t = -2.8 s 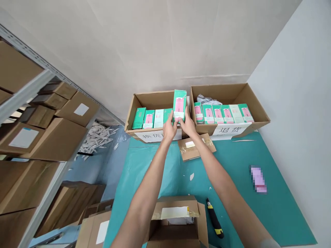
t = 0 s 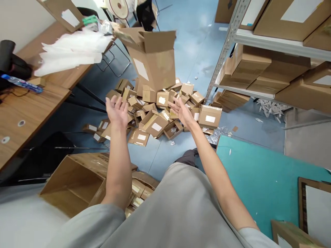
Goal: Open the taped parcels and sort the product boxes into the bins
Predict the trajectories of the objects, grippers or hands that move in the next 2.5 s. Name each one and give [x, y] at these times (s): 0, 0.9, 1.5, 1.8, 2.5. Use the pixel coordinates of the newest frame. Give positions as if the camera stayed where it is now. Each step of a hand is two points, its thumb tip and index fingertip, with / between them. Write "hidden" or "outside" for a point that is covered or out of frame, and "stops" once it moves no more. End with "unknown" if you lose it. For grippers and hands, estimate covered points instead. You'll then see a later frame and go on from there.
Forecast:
left hand: [105, 97]/[116, 96] [224, 143]/[224, 143] [262, 223]/[259, 219] [228, 238]/[228, 232] [165, 230]/[171, 220]
right hand: [178, 98]/[171, 97] [236, 164]/[235, 163] [249, 220]/[247, 216] [232, 233]/[229, 228] [177, 209]/[178, 202]

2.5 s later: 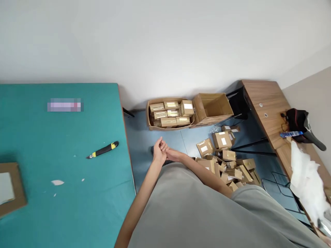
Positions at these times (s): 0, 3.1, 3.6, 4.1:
wide taped cardboard parcel: [187, 107] [186, 105] [183, 107] [150, 99]
left hand: [161, 136]/[160, 143] [185, 110]/[181, 110] [185, 107]/[178, 107] [163, 112]/[145, 112]

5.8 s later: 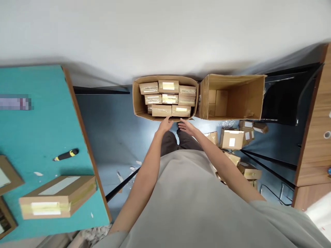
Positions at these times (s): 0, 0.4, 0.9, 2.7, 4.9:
taped cardboard parcel with narrow label: [181, 111] [181, 111] [180, 110] [147, 127] hidden
left hand: [172, 122]/[170, 116] [172, 125]/[170, 121] [174, 115]/[172, 112] [139, 130]/[132, 126] unknown
right hand: [180, 119]/[178, 121] [183, 118]/[182, 119] [184, 111]/[187, 111] unknown

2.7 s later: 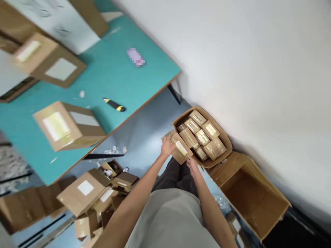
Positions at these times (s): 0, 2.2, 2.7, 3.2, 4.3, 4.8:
taped cardboard parcel with narrow label: [180, 148] hidden hidden hidden [68, 118] [68, 118]
taped cardboard parcel with plain top: [188, 138] [188, 137] [187, 138] [191, 147] [118, 107] [95, 101]

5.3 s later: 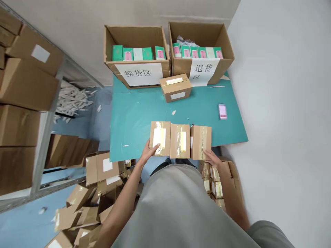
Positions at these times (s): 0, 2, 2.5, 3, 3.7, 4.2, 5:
taped cardboard parcel with white labels: [176, 87] [176, 87] [176, 87] [174, 88] [169, 125] [159, 134] [159, 128]
wide taped cardboard parcel: [160, 138] hidden [108, 94] stops
taped cardboard parcel with narrow label: [180, 141] hidden [130, 94] stops

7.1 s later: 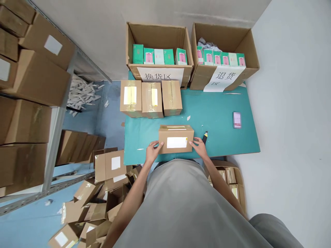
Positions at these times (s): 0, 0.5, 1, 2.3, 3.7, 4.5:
taped cardboard parcel with white labels: [176, 139] [174, 141] [174, 138] [175, 147] [176, 145] [182, 139]
left hand: [162, 142]/[161, 142] [158, 145]/[160, 148] [161, 152]/[161, 150] [161, 156]/[162, 152] [159, 150]/[161, 154] [190, 157]/[186, 150]

